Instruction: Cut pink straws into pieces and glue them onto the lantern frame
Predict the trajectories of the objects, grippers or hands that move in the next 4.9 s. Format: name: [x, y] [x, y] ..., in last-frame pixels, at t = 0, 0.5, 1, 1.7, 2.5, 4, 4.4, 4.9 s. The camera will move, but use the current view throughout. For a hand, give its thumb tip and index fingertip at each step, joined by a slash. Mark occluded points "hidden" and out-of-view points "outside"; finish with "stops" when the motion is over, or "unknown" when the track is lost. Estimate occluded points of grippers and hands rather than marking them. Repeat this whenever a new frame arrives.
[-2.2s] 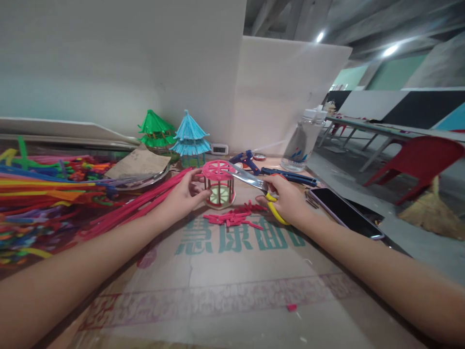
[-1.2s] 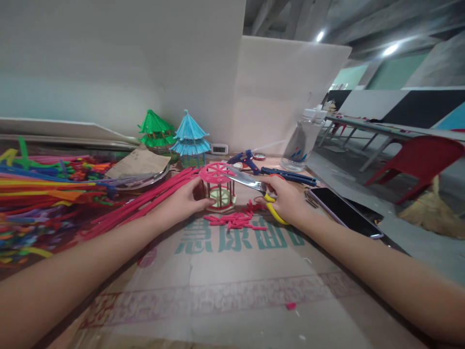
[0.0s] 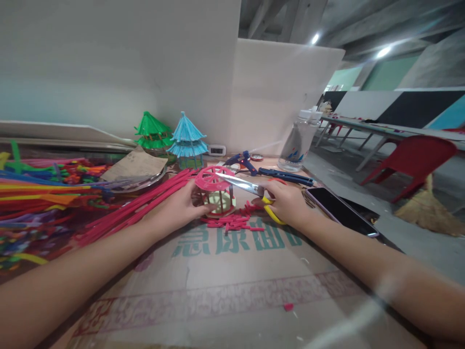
right hand: [255, 200]/[257, 192] [254, 197]/[257, 182] [253, 201]/[255, 185] [252, 200]/[257, 189] [254, 199]/[256, 184] [256, 200]/[259, 193] [254, 196]/[257, 182] [252, 200]/[254, 184]

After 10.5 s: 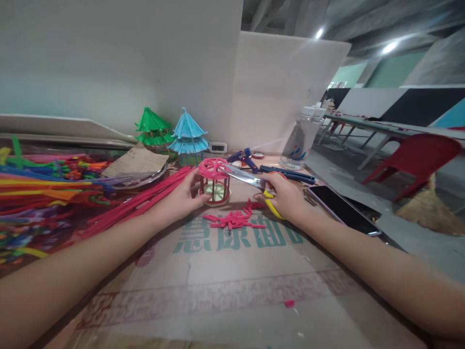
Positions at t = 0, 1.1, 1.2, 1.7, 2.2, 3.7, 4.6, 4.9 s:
right hand: [255, 194]/[257, 180] [253, 198]/[254, 180] [253, 198]/[254, 181] [255, 197]/[259, 188] [254, 195]/[258, 183] [254, 198]/[255, 182] [256, 198]/[260, 190] [255, 196]/[259, 185]

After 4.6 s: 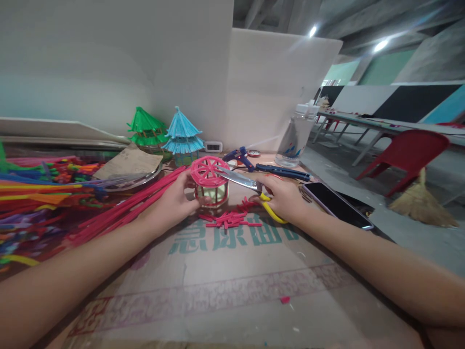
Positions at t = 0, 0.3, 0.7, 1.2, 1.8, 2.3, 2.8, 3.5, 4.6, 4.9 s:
left hand: [210, 197]/[204, 174] [211, 196]/[204, 174] [210, 194]/[204, 175] [209, 194]/[206, 175] [208, 199]/[210, 179] [210, 201]/[211, 182] [211, 196]/[208, 181] [209, 195]/[204, 175] [212, 199]/[210, 179] [214, 200]/[213, 181]
right hand: [252, 196]/[256, 188] [250, 194]/[255, 183] [249, 194]/[254, 178] [248, 194]/[252, 180] [246, 198]/[249, 183] [250, 197]/[250, 184] [249, 191]/[255, 176] [248, 193]/[251, 179] [247, 197]/[249, 181] [246, 200]/[249, 182]

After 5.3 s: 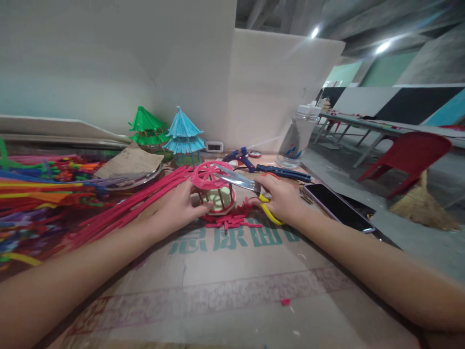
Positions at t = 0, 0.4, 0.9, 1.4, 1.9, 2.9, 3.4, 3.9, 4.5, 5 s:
yellow-handled scissors: [257, 187] [258, 185] [262, 174] [257, 186] [257, 185] [257, 183] [264, 173] [263, 178] [255, 187] [255, 189]
left hand: [215, 201]/[213, 182] [213, 199]/[212, 186] [210, 193]/[208, 174] [207, 191]/[210, 176] [208, 192]/[211, 174] [209, 193]/[207, 176] [211, 197]/[207, 176] stops
right hand: [247, 198]/[251, 185] [250, 193]/[252, 179] [255, 183]/[259, 171] [248, 174]/[246, 175] [221, 174]/[220, 180] [268, 191]/[263, 186] [266, 184]/[263, 167] [254, 187]/[257, 170] [245, 202]/[250, 185] [246, 202]/[250, 187]

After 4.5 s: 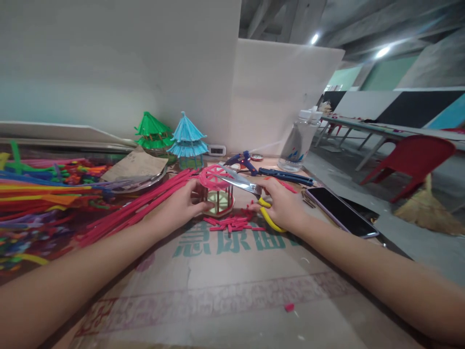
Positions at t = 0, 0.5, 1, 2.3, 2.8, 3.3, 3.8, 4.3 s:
right hand: [248, 205]/[253, 188] [249, 206]/[253, 190] [249, 204]/[254, 188] [251, 202]/[254, 187] [250, 204]/[254, 189] [255, 201]/[257, 189] [257, 199]/[257, 187] [254, 198]/[257, 182]

